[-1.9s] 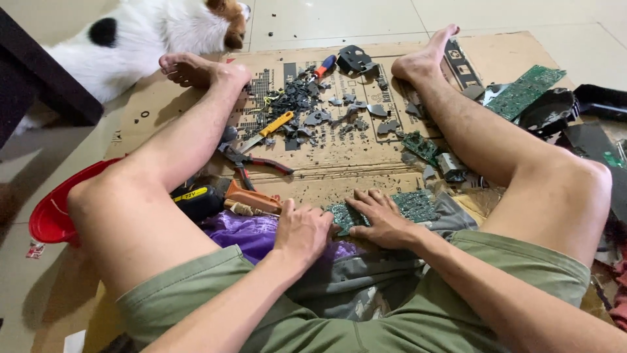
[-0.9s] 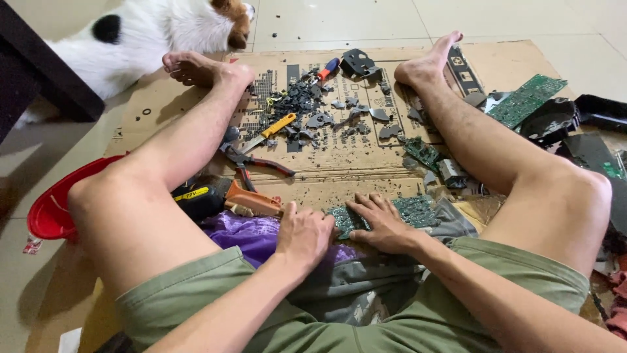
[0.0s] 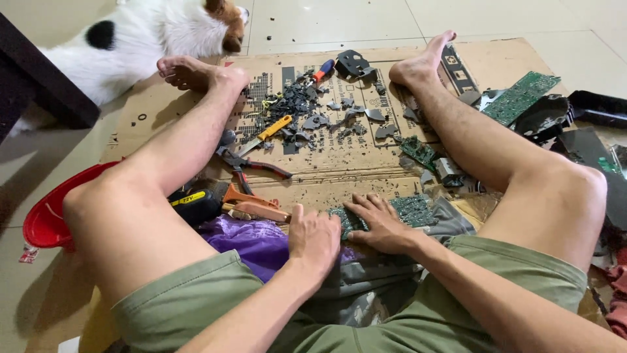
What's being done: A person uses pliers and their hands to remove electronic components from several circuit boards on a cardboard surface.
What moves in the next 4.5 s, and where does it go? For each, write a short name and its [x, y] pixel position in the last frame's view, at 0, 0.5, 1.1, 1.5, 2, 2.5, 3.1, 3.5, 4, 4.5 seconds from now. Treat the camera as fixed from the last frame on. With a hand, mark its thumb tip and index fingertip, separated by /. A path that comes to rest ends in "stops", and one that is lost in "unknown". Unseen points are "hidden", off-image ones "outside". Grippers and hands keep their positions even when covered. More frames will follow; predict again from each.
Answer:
knife with wooden handle: [284, 217] [279, 224] [275, 223] [271, 223] [269, 222] [277, 195] [269, 203] [271, 228] [263, 236] [264, 231]
left hand: [327, 225]/[326, 233] [331, 224]/[325, 233] [328, 226]/[325, 232] [324, 228]/[323, 235] [330, 227]/[318, 229] [323, 221]/[319, 224] [316, 220]/[315, 226] [323, 233]/[314, 242] [315, 230]/[311, 234] [320, 214]/[316, 218]
right hand: [348, 237]/[345, 202] [348, 235]/[346, 200] [349, 236]/[345, 201] [349, 236]/[346, 200] [349, 236]/[346, 201] [349, 236]/[346, 202] [348, 236]/[346, 201] [347, 235]/[346, 200] [354, 225]/[350, 196] [355, 220]/[369, 195]

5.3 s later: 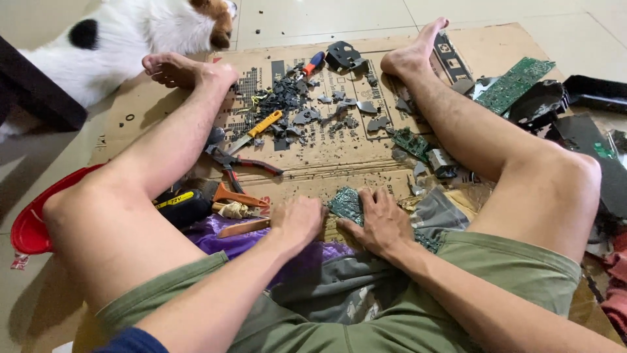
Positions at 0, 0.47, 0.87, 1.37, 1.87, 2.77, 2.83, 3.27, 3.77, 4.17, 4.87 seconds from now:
knife with wooden handle: [266, 224] [270, 229] [271, 231] [272, 230] [274, 226] [274, 227] [273, 228] [275, 222] [278, 211] [285, 221] [337, 239]
left hand: [319, 209]/[312, 219] [320, 208]/[317, 218] [315, 209]/[319, 221] [317, 213]/[314, 221] [315, 211]/[314, 220] [314, 212]/[317, 222] [315, 211]/[314, 221] [319, 213]/[318, 220] [316, 212]/[315, 214] [322, 212]/[323, 216] [321, 205]/[315, 205]

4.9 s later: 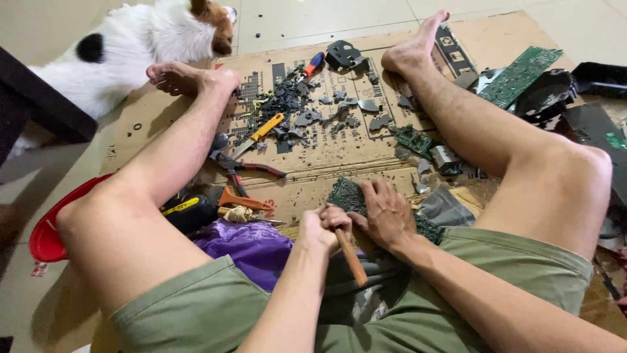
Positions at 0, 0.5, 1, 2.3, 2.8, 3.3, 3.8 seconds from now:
knife with wooden handle: [343, 239] [270, 216] [271, 235] [276, 237] [277, 231] [274, 232] [268, 227]
left hand: [327, 205]/[320, 206] [316, 189]/[317, 197] [310, 222]/[315, 228] [321, 212]/[320, 222] [316, 218]/[320, 222] [317, 218]/[317, 218] [310, 218]/[313, 225]

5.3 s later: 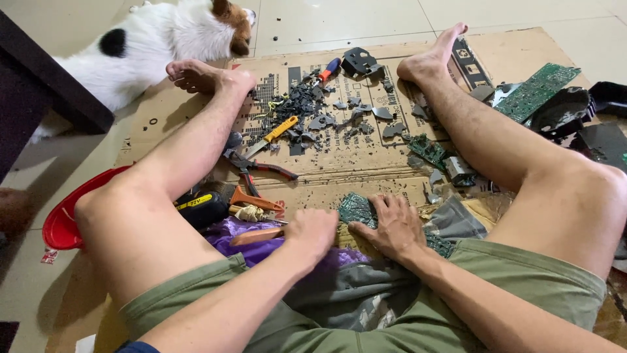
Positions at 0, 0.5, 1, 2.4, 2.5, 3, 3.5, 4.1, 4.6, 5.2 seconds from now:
knife with wooden handle: [279, 231] [281, 245] [294, 250] [311, 256] [313, 256] [316, 268] [292, 239] [308, 238] [321, 238] [285, 224]
left hand: [333, 218]/[327, 231] [322, 222]/[325, 229] [333, 224]/[332, 229] [339, 222]/[340, 226] [337, 219]/[337, 220] [334, 215]/[340, 225] [316, 214]/[336, 231] [339, 224]/[338, 221] [320, 184]/[321, 186] [323, 219]/[328, 230]

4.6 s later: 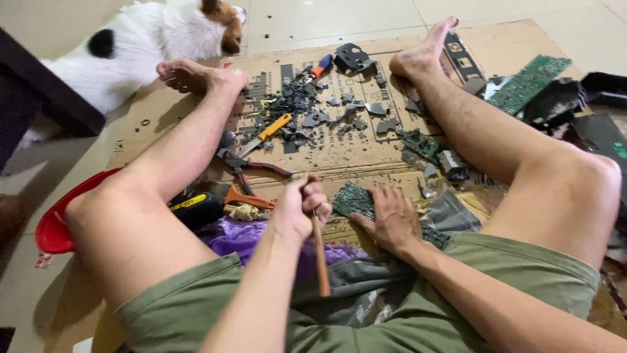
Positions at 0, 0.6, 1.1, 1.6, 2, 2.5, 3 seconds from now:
green rectangular circuit board: [389, 218] [391, 220] [391, 216] [390, 221] [384, 222] [382, 228] [374, 222]
knife with wooden handle: [317, 233] [281, 221] [319, 256] [287, 240] [252, 202] [259, 233] [256, 238]
left hand: [315, 180]/[316, 182] [319, 215]/[324, 225] [337, 214]/[342, 212] [310, 184]/[312, 187] [304, 177]/[313, 172] [302, 218]/[310, 215] [312, 216]/[308, 222]
right hand: [356, 216]/[371, 193] [354, 221]/[367, 194] [357, 216]/[371, 187] [354, 225]/[367, 194] [343, 219]/[344, 203] [403, 146]/[426, 143] [355, 225]/[354, 193]

